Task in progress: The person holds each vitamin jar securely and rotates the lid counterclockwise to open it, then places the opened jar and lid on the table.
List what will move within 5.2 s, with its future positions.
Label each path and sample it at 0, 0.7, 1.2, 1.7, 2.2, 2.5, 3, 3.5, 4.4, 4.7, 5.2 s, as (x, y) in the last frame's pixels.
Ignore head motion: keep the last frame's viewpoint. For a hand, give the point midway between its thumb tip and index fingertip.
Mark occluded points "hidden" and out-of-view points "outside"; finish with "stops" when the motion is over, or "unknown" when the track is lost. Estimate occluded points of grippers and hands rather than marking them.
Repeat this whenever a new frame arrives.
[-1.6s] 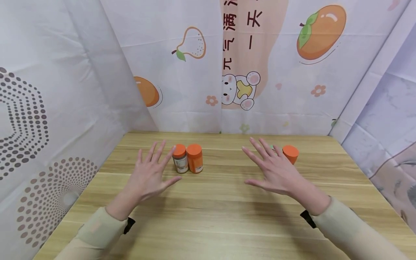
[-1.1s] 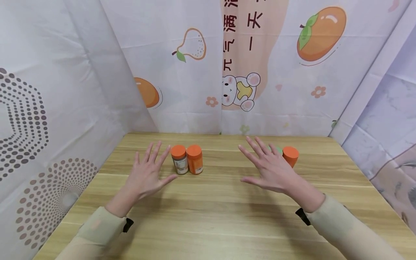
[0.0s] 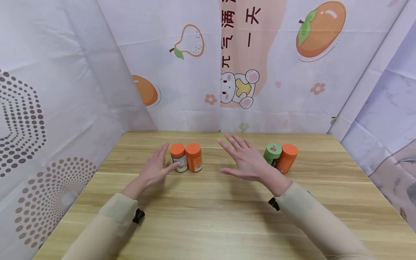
gray vitamin jar with white label: (180, 162) (180, 162) (180, 162) (179, 163) (171, 163) (169, 163) (173, 165) (181, 165) (184, 166) (185, 166) (187, 167)
orange screw lid: (177, 150) (177, 150) (177, 150) (176, 150) (169, 149) (170, 148) (179, 149) (194, 155) (200, 160) (202, 160) (204, 162)
left hand: (170, 153) (174, 155) (177, 155) (174, 155) (167, 155) (166, 155) (175, 157) (186, 163) (189, 167) (190, 167) (193, 169)
right hand: (218, 156) (215, 154) (210, 152) (205, 150) (200, 147) (195, 146) (191, 147) (192, 153) (194, 162) (196, 163) (198, 166)

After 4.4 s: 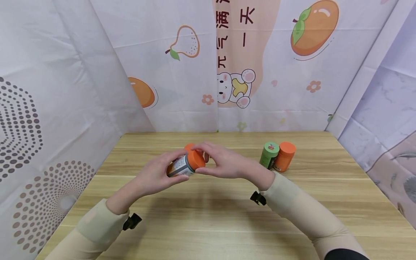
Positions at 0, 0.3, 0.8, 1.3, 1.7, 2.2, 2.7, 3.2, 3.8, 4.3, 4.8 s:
orange screw lid: (196, 160) (198, 160) (200, 162) (201, 164) stops
left hand: (186, 167) (187, 167) (190, 169) (191, 171) stops
right hand: (191, 163) (193, 163) (195, 167) (198, 168) (199, 171) (199, 168) (200, 164) (200, 167) (200, 168) (198, 164) (199, 168)

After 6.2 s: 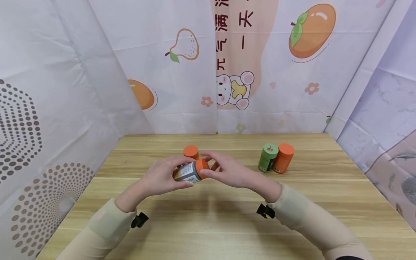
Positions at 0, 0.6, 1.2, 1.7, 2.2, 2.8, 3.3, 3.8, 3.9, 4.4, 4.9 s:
right hand: (197, 165) (198, 170) (199, 171) (198, 163) (197, 171) (199, 173) (199, 161) (198, 170) stops

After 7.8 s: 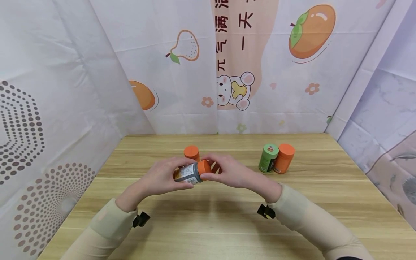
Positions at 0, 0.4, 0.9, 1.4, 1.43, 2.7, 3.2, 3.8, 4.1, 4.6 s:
gray vitamin jar with white label: (187, 173) (187, 173) (185, 172) (182, 173) (182, 173) (170, 177) stops
orange screw lid: (204, 169) (205, 168) (206, 166) (207, 164) (208, 164) (205, 169) (198, 177) (193, 187) (193, 190) (191, 192)
left hand: (193, 177) (193, 177) (189, 175) (185, 177) (185, 177) (172, 176) (166, 176) stops
right hand: (198, 171) (200, 172) (202, 169) (204, 167) (204, 167) (201, 171) (195, 180) (191, 189) (190, 193) (190, 194)

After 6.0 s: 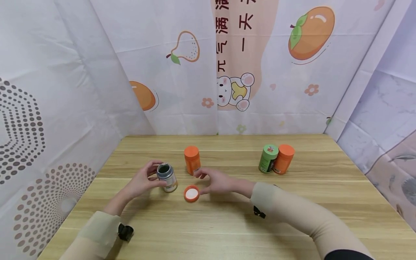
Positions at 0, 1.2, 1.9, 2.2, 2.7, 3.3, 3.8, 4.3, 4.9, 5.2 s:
orange vitamin jar with lid: (192, 160) (192, 160) (192, 160) (192, 160) (192, 160) (193, 160) (191, 152) (190, 145) (191, 145) (194, 150)
left hand: (162, 174) (178, 154) (189, 150) (190, 153) (192, 157) (192, 158) (190, 151) (188, 142) (191, 138) (195, 143)
right hand: (194, 187) (215, 169) (219, 169) (220, 169) (221, 168) (230, 166) (234, 161) (240, 149) (238, 138) (235, 136)

